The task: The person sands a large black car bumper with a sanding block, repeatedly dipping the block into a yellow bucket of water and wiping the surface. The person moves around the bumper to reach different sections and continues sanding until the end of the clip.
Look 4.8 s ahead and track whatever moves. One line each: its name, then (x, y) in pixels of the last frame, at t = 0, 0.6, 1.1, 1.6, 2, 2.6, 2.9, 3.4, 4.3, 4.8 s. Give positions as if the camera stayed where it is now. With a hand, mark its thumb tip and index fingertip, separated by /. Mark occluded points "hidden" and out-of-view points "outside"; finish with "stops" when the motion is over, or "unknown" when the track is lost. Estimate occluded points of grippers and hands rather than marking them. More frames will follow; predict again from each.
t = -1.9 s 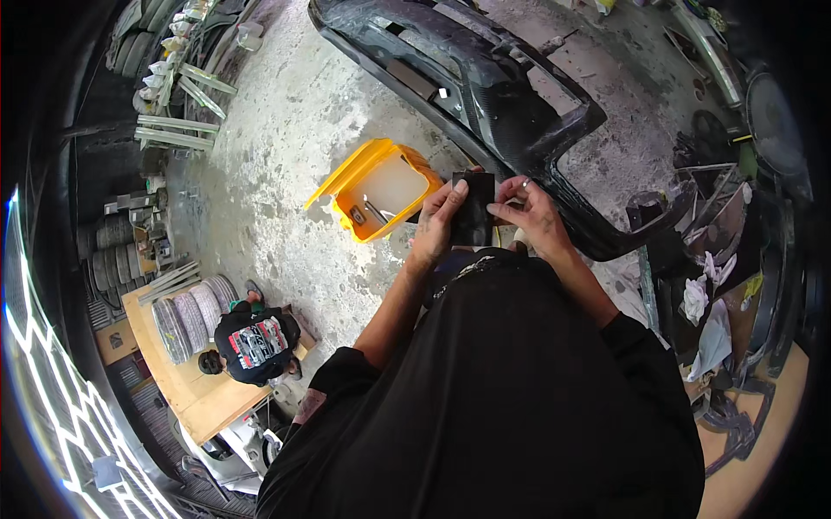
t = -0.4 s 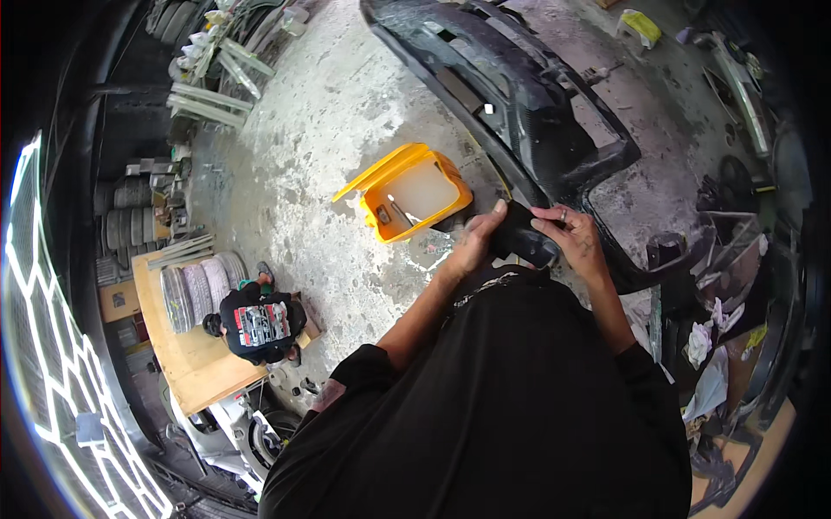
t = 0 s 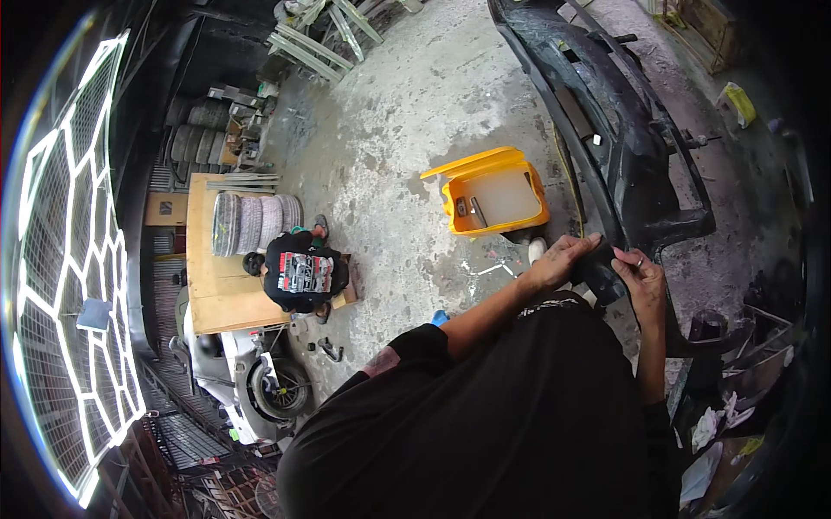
sanding block wrapped in black sandpaper: (599, 270) (573, 233) (552, 219) (543, 196) (542, 184) (520, 196) (500, 206) (499, 203) (669, 223) (690, 205)
left hand: (594, 235)/(597, 265) (565, 205)/(576, 228) (548, 190)/(558, 212) (538, 169)/(555, 185) (538, 170)/(553, 164) (527, 202)/(529, 201) (509, 210)/(503, 211) (507, 204)/(504, 204) (669, 240)/(681, 226) (689, 226)/(699, 217)
right hand: (616, 264)/(616, 252) (586, 233)/(591, 215) (562, 216)/(566, 197) (560, 199)/(573, 192) (547, 198)/(556, 184) (549, 237)/(568, 222) (538, 281)/(550, 280) (561, 286)/(569, 291) (623, 269)/(647, 267) (622, 266)/(645, 258)

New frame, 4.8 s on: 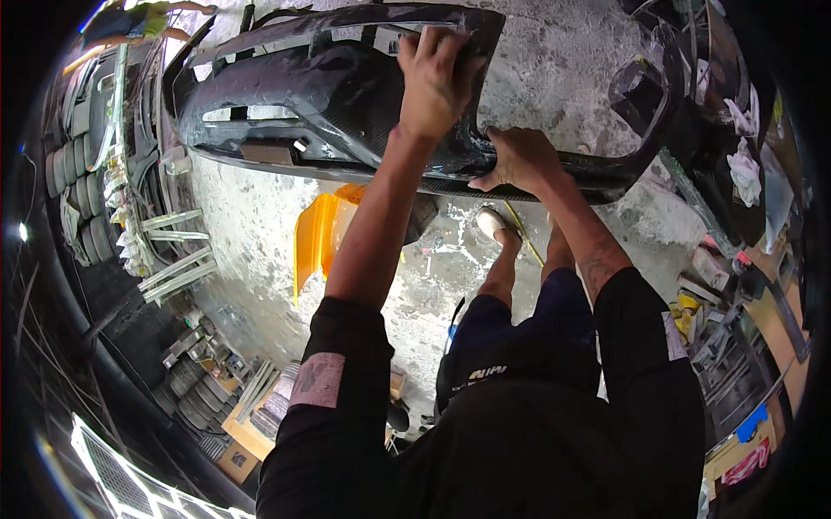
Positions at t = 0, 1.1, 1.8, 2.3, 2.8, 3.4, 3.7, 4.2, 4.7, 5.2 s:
sanding block wrapped in black sandpaper: (444, 45) (449, 66) (441, 60) (442, 125) (415, 176) (438, 120) (429, 78) (438, 163) (437, 124) (422, 180)
left hand: (477, 61)/(470, 38) (472, 94)/(467, 72) (472, 74)/(463, 56) (462, 134)/(454, 111) (434, 180)/(419, 161) (459, 129)/(451, 109) (447, 88)/(433, 67) (453, 162)/(441, 146) (451, 131)/(440, 114) (439, 163)/(422, 145)
right hand: (480, 188)/(495, 144) (484, 182)/(502, 138) (479, 182)/(499, 138) (490, 184)/(508, 140) (490, 179)/(511, 137) (485, 185)/(502, 142) (482, 185)/(496, 138) (489, 181)/(507, 136) (483, 182)/(502, 136) (490, 181)/(511, 138)

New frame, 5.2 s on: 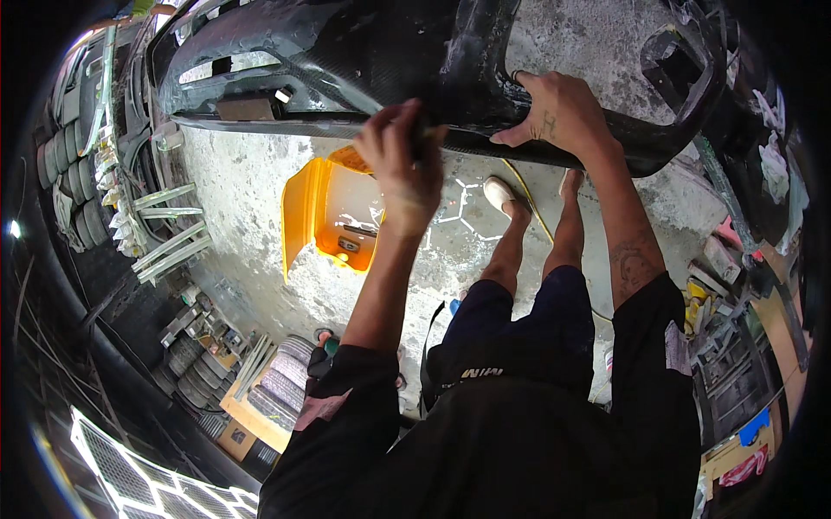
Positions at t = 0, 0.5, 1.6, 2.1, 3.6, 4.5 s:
sanding block wrapped in black sandpaper: (418, 134) (436, 55) (438, 79) (450, 21) (434, 97) (440, 104)
left hand: (439, 113)/(417, 89) (456, 67)/(438, 40) (462, 84)/(449, 58) (470, 63)/(473, 30) (453, 86)/(448, 60) (458, 99)/(443, 76)

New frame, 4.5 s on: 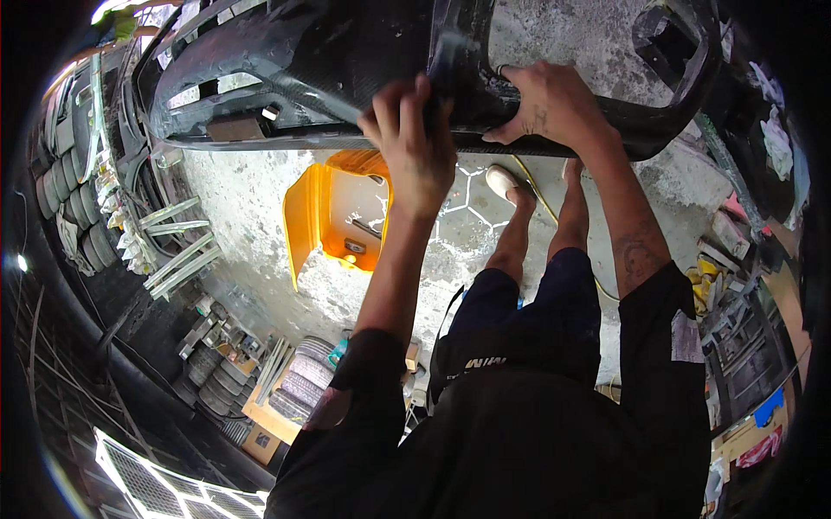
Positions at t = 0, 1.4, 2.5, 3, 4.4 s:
sanding block wrapped in black sandpaper: (430, 106) (424, 86) (427, 46) (432, 108) (413, 65)
left hand: (448, 99)/(429, 78) (441, 80)/(418, 64) (444, 52)/(424, 30) (449, 88)/(431, 67) (427, 53)/(397, 48)

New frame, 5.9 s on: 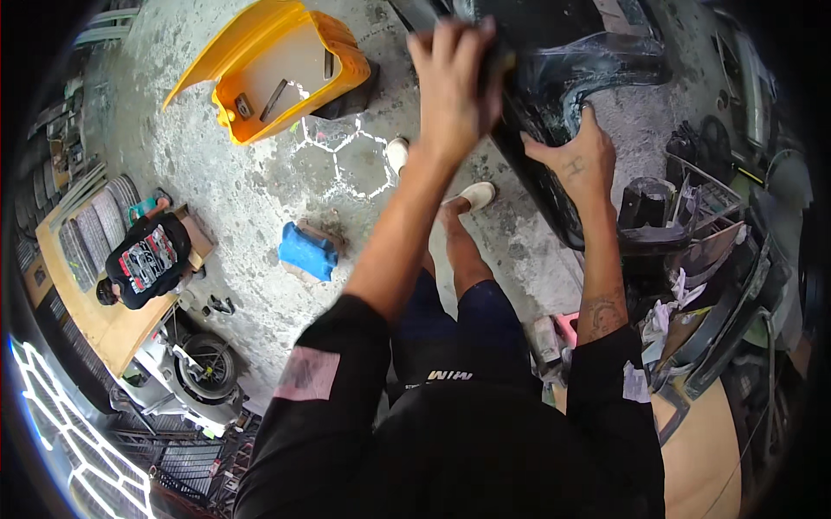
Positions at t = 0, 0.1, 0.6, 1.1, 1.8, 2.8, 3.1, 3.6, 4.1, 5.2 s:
sanding block wrapped in black sandpaper: (488, 60) (479, 35) (388, 46) (437, 106) (460, 148) (458, 43) (469, 49) (499, 95) (449, 104) (456, 42)
left hand: (497, 56)/(494, 25) (496, 49)/(490, 11) (414, 38)/(382, 25) (454, 116)/(427, 34) (458, 158)/(470, 99) (470, 26)/(467, 2) (483, 45)/(482, 25) (500, 104)/(501, 69) (453, 98)/(433, 25) (458, 46)/(464, 13)
right hand: (524, 137)/(572, 111) (525, 138)/(573, 115) (523, 137)/(570, 119) (530, 146)/(577, 129) (525, 140)/(570, 122) (523, 134)/(569, 110) (521, 135)/(567, 116) (526, 136)/(572, 116) (525, 135)/(571, 117) (516, 135)/(564, 113)

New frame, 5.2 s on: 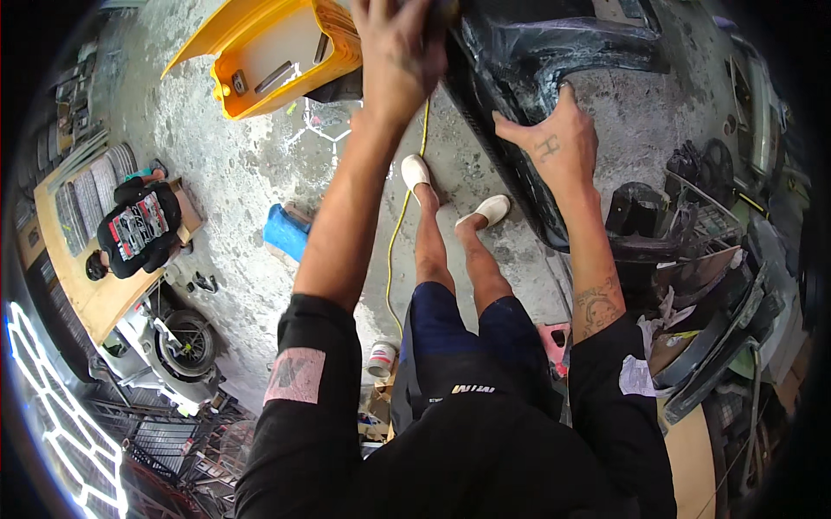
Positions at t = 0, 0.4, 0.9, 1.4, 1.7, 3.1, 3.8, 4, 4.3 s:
sanding block wrapped in black sandpaper: (436, 13) (471, 58) (449, 20) (448, 13) (474, 41) hidden outside outside outside
left hand: (440, 18)/outside (470, 70)/(480, 35) (450, 37)/(468, 5) (452, 26)/outside (477, 46)/(478, 7) (314, 58)/(310, 62) outside (475, 1)/outside outside
right hand: (498, 117)/(553, 102) (502, 122)/(556, 105) (500, 120)/(556, 99) (502, 118)/(557, 104) (503, 119)/(554, 103) (546, 167)/(588, 141) (515, 124)/(568, 102) (507, 118)/(567, 86) (508, 121)/(562, 92)

